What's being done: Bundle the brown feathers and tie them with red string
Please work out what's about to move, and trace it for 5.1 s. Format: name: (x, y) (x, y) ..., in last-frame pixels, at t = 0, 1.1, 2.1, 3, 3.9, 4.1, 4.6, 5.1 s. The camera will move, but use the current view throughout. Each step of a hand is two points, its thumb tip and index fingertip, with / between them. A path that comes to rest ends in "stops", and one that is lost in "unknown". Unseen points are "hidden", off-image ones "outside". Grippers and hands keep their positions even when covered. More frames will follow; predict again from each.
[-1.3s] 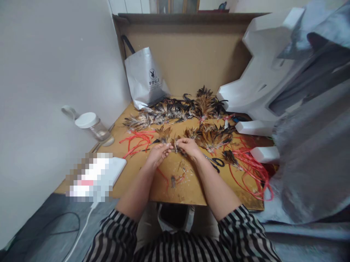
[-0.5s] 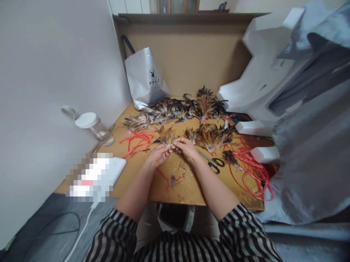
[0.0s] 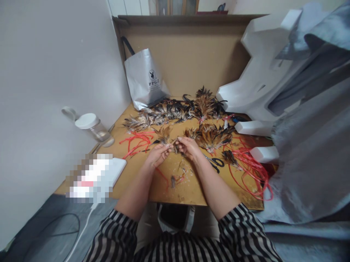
right hand: (178, 138)/(178, 142) (185, 134)/(187, 136) (175, 143)/(175, 145) (174, 154)/(174, 155) (177, 156)/(176, 156) (176, 156)/(176, 158) (183, 151)/(180, 152) (178, 149)/(177, 150)

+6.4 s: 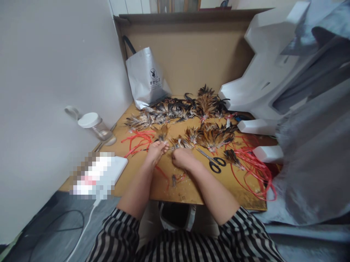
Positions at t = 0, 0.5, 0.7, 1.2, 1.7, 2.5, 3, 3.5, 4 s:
fan-shaped brown feather bundle: (162, 134) (164, 134) (167, 136) (168, 136) (169, 136) (168, 136) stops
right hand: (175, 160)/(175, 159) (176, 142)/(176, 144) (174, 141)/(174, 143) (174, 141)/(174, 142) (172, 143)/(175, 144) (173, 142)/(175, 144) (173, 143)/(175, 144) (171, 149)/(170, 141) (172, 147)/(173, 143)

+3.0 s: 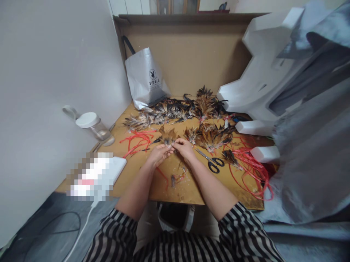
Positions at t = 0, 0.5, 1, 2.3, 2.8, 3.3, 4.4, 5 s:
fan-shaped brown feather bundle: (167, 136) (162, 135) (165, 136) (173, 137) (174, 136) (161, 132) stops
left hand: (171, 147)/(172, 148) (168, 145)/(169, 144) (171, 146)/(173, 146) (175, 148)/(174, 152) (174, 149)/(175, 152) (165, 142)/(166, 142) stops
right hand: (171, 143)/(174, 145) (169, 149)/(168, 142) (171, 147)/(172, 143) (169, 144)/(175, 151) (170, 145)/(175, 149) (171, 148)/(170, 150) (170, 148)/(168, 147) (166, 155)/(166, 156)

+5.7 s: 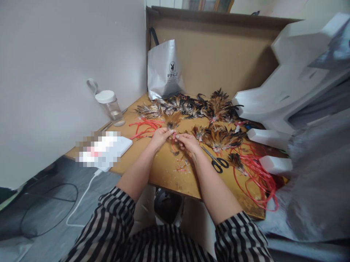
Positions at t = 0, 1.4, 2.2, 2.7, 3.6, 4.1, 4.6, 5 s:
fan-shaped brown feather bundle: (172, 122) (173, 122) (176, 126) (170, 121) (173, 126) (174, 128) stops
small bunch of brown feathers: (179, 147) (180, 144) (181, 144) (181, 141) (183, 140) (185, 144) (183, 145) hidden
short red string: (174, 135) (176, 135) (175, 139) (177, 133) (189, 130) (182, 134) (179, 136) (178, 137)
right hand: (176, 136)/(175, 138) (177, 135)/(177, 137) (178, 137)/(178, 137) (185, 133)/(185, 133) (186, 132)/(187, 132) (184, 134)/(184, 133) (179, 136)/(180, 136) (180, 133)/(180, 134)

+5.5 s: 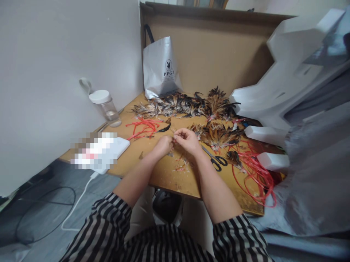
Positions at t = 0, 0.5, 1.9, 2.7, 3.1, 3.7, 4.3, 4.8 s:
fan-shaped brown feather bundle: (175, 143) (182, 138) (174, 126) (178, 127) (178, 129) (178, 126) (178, 127) (180, 132)
left hand: (173, 145)/(175, 149) (183, 144)/(182, 148) (174, 135)/(174, 135) (178, 140)/(177, 143) (178, 142)/(177, 144) (177, 137)/(175, 141) (174, 136)/(174, 137) (174, 137)/(174, 141)
right hand: (174, 137)/(175, 136) (184, 134)/(184, 133) (176, 135)/(177, 134) (177, 136)/(179, 139) (177, 138)/(181, 140) (176, 134)/(179, 137) (177, 138)/(175, 140) (175, 139)/(174, 143)

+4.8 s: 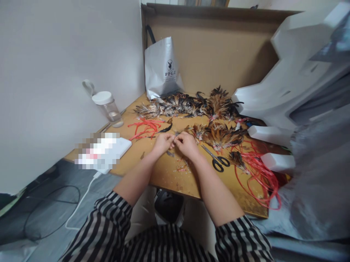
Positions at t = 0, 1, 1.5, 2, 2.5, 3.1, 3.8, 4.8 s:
left hand: (176, 137)/(176, 141) (174, 136)/(175, 138) (179, 143)/(178, 145) (178, 141)/(177, 139) (179, 140)/(177, 144) (178, 138)/(181, 141) (179, 145)/(179, 143) (179, 142)/(177, 142)
right hand: (176, 139)/(175, 143) (175, 139)/(174, 142) (180, 137)/(182, 141) (178, 135)/(181, 137) (181, 138)/(184, 139) (180, 140)/(183, 141) (177, 141)/(183, 145) (180, 142)/(180, 141)

